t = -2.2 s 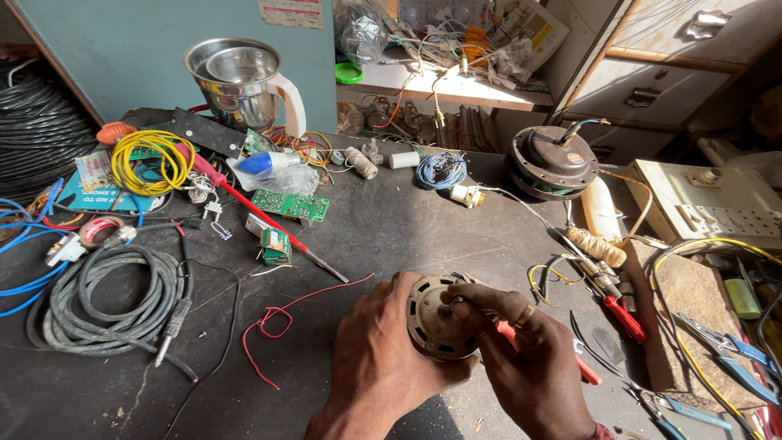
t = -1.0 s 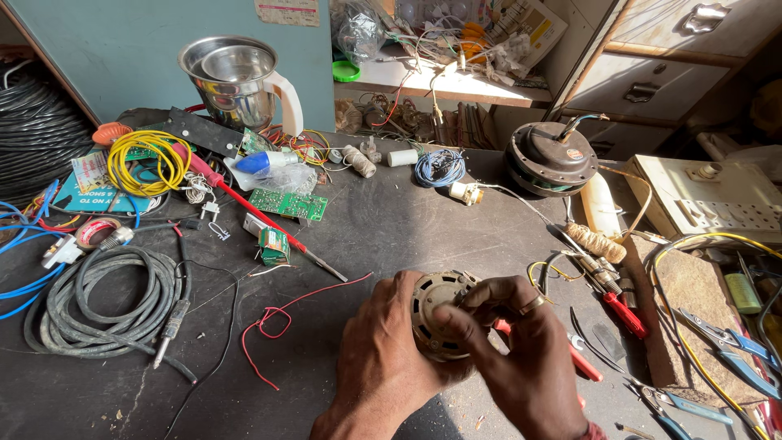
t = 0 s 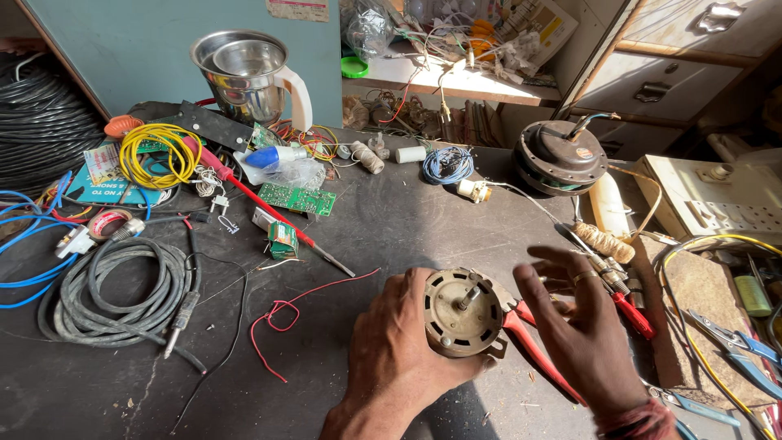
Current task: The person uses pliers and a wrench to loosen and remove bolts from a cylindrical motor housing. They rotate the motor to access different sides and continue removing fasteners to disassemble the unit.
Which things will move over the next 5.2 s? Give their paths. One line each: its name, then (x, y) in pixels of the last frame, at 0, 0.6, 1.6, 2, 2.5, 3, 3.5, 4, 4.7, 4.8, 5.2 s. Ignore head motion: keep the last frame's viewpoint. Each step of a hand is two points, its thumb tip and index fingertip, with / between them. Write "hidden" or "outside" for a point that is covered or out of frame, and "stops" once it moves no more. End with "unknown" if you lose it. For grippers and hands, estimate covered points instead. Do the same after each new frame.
cylindrical beige metal motor: (463, 314) (455, 308) (427, 289) (434, 290) (464, 344) (479, 352) (481, 340) (474, 325) (464, 331) stops
left hand: (495, 358)/(438, 286) (491, 345)/(432, 263) (364, 272)/(438, 281) (424, 263)/(411, 272) (502, 330)/(488, 294) (550, 390)/(481, 315) (529, 368)/(464, 282) (504, 361)/(454, 276) (493, 377)/(447, 282) (501, 367)/(448, 281) (495, 395)/(441, 294)
right hand: (509, 289)/(520, 263) (522, 357)/(538, 303) (530, 304)/(519, 278) (521, 346)/(536, 300) (480, 344)/(471, 297) (485, 335)/(476, 312) (479, 331)/(498, 316) (475, 324)/(492, 307) (470, 332)/(477, 318) (464, 337)/(478, 308) (465, 337)/(472, 308)

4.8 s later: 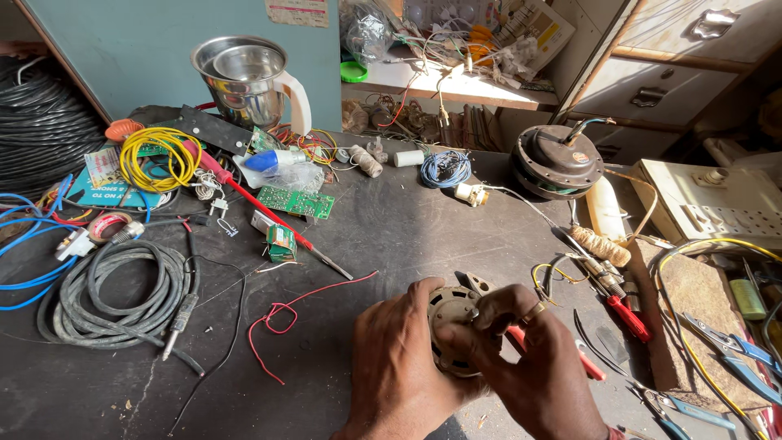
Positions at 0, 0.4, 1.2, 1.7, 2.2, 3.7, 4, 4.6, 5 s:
cylindrical beige metal motor: (457, 331) (456, 332) (455, 334) (456, 333) (460, 335) (460, 317) (461, 314) (462, 311) (438, 300)
red-handled pliers: (518, 334) (518, 334) (518, 334) (518, 334) (518, 334) (526, 329) (560, 301) (556, 296) (531, 330)
left hand: (494, 367)/(442, 282) (488, 395)/(436, 295) (490, 397)/(438, 303) (491, 393)/(443, 299) (493, 399)/(445, 295) (489, 372)/(440, 287) (490, 373)/(437, 285) (492, 370)/(435, 279) (479, 324)/(416, 261)
right hand: (458, 337)/(472, 308) (460, 337)/(466, 309) (464, 340)/(464, 307) (455, 331)/(465, 316) (462, 336)/(470, 316) (524, 378)/(552, 327) (558, 336)/(563, 300) (542, 340)/(549, 274) (509, 357)/(526, 313)

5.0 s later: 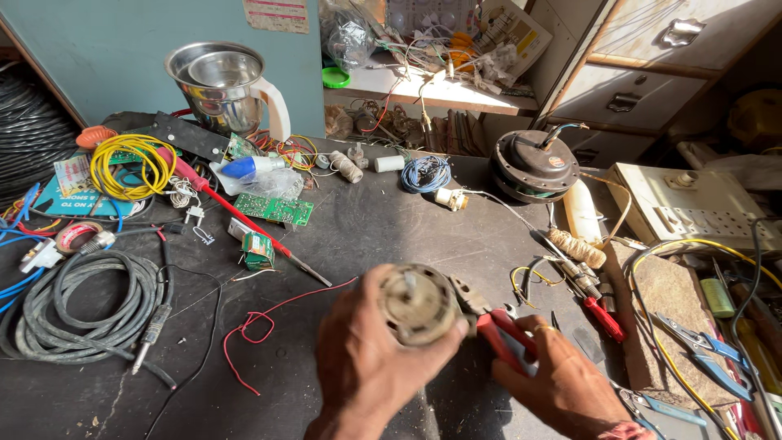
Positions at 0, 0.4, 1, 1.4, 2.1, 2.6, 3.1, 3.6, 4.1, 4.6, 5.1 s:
cylindrical beige metal motor: (417, 306) (398, 309) (401, 318) (419, 335) (423, 346) (427, 359) (418, 358) (407, 344) (406, 336) (401, 329) (391, 322)
red-handled pliers: (501, 335) (479, 367) (479, 367) (479, 367) (479, 367) (479, 367) (479, 367) (479, 367) (479, 367) (479, 367) (497, 352)
small steel wrench: (528, 330) (529, 330) (517, 307) (499, 316) (504, 322) (505, 346) (495, 351) (484, 338) (471, 340) (459, 342) (497, 331)
left hand: (457, 328)/(394, 267) (361, 264)/(386, 275) (364, 271)/(392, 294) (389, 278)/(410, 298) (398, 284)/(416, 306) (412, 301)/(430, 322) (410, 301)/(424, 329) (394, 284)/(405, 311) (389, 277)/(381, 309) (376, 270)/(346, 309) (393, 372)/(353, 259)
right hand: (490, 360)/(507, 316) (525, 337)/(532, 311) (519, 319)/(507, 313) (497, 325)/(481, 323) (496, 335)/(487, 336) (506, 366)/(494, 347) (495, 364)/(482, 344) (472, 347)/(469, 340) (433, 374)/(448, 307) (415, 365)/(438, 306) (473, 339)/(496, 319)

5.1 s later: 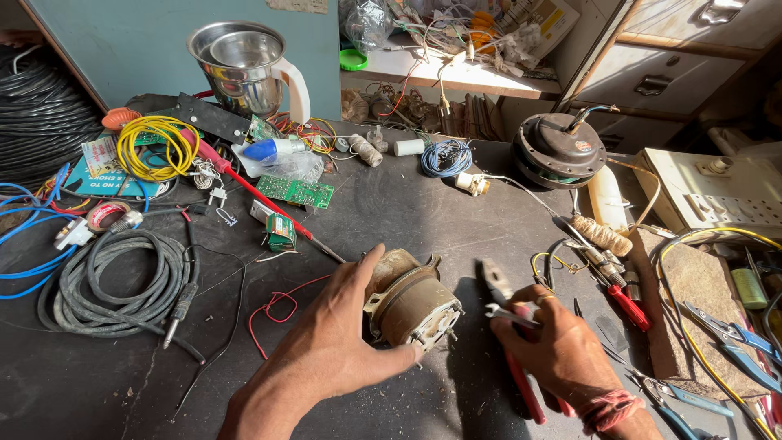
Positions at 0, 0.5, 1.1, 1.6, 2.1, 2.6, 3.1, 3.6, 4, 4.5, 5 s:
red-handled pliers: (518, 336) (561, 320) stops
small steel wrench: (514, 318) (495, 313) (485, 300) (490, 289) (488, 285) (485, 286) (483, 298) (483, 311) (464, 331) (473, 329) (493, 322)
left hand: (413, 353)/(373, 242) (404, 350)/(396, 246) (409, 351)/(402, 249) (411, 355)/(406, 253) (413, 357)/(408, 252) (409, 358)/(408, 252) (404, 351)/(410, 247) (415, 347)/(406, 247) (419, 342)/(401, 245) (419, 343)/(404, 241) (414, 337)/(372, 238)
right hand: (490, 325)/(514, 306) (504, 331)/(486, 310) (489, 315)/(479, 296) (485, 306)/(477, 286) (483, 303)/(471, 281) (480, 303)/(468, 282) (484, 306)/(480, 296) (478, 311)/(475, 318) (467, 320)/(457, 343) (477, 330)/(479, 337) (501, 347)/(488, 337)

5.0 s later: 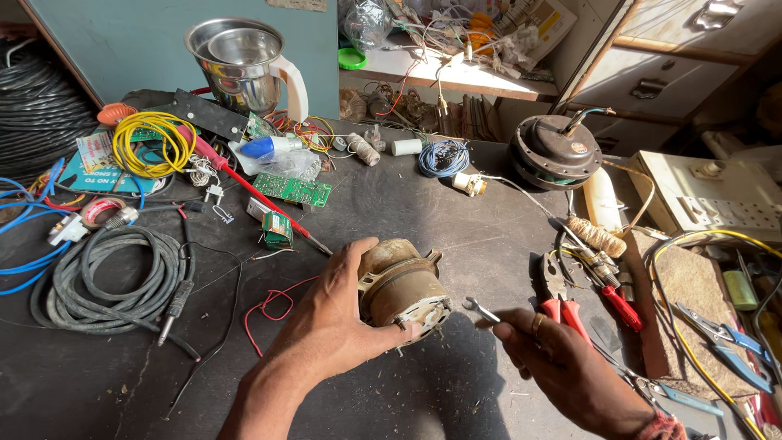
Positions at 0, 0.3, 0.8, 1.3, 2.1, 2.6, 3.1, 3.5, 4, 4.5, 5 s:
cylindrical beige metal motor: (402, 288) (405, 286) (406, 285) (406, 287) (408, 282) (401, 272) (405, 266) (407, 266) (411, 266) (425, 306) (442, 309)
small steel wrench: (492, 318) (485, 327) (467, 317) (468, 311) (469, 322) (460, 318) (452, 320) (439, 327) (468, 311) (500, 292) (508, 311)
left hand: (414, 333)/(371, 233) (420, 332)/(376, 224) (430, 332)/(387, 228) (427, 336)/(384, 228) (433, 326)/(387, 226) (428, 284)/(372, 222) (431, 265)/(380, 241) (434, 263)/(381, 238) (435, 261)/(375, 228) (452, 326)/(411, 250) (472, 338)/(448, 265)
right hand: (501, 343)/(488, 332) (492, 333)/(483, 321) (472, 325)/(462, 311) (472, 319)/(465, 301) (480, 331)/(473, 325) (465, 327)/(471, 346) (459, 320)/(458, 351) (446, 336)/(433, 352) (467, 339)/(471, 373) (507, 301)/(496, 305) (522, 322)/(508, 310)

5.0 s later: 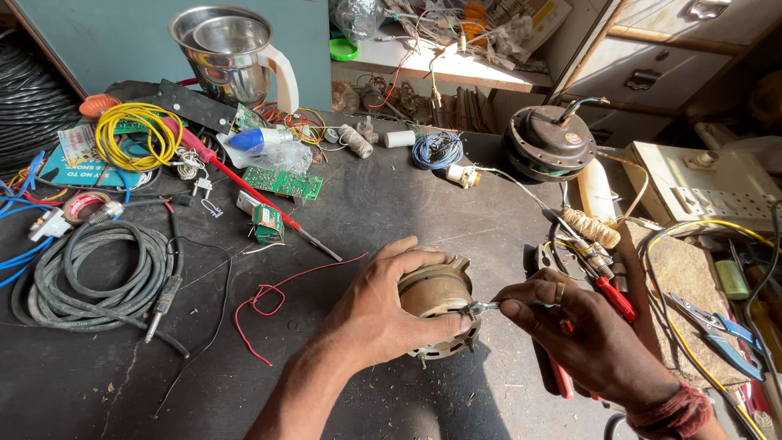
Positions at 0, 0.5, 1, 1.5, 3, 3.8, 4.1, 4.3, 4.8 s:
cylindrical beige metal motor: (434, 303) (433, 303) (418, 294) (418, 285) (417, 284) (415, 287) (411, 286) (408, 285) (418, 285)
small steel wrench: (499, 304) (496, 307) (478, 313) (477, 311) (474, 282) (465, 289) (454, 295) (464, 301) (452, 308)
left hand: (463, 331)/(439, 259) (453, 331)/(443, 256) (439, 332)/(434, 252) (436, 354)/(405, 225) (427, 331)/(382, 230) (421, 333)/(385, 227) (416, 334)/(377, 233) (417, 331)/(374, 234) (426, 327)/(375, 230)
right hand: (512, 315)/(499, 304) (503, 316)/(497, 303) (477, 319)/(479, 318) (474, 315)/(470, 327) (487, 292)/(476, 274) (472, 296)/(475, 286) (455, 300)/(472, 293) (459, 301)/(483, 301) (465, 304)/(468, 328)

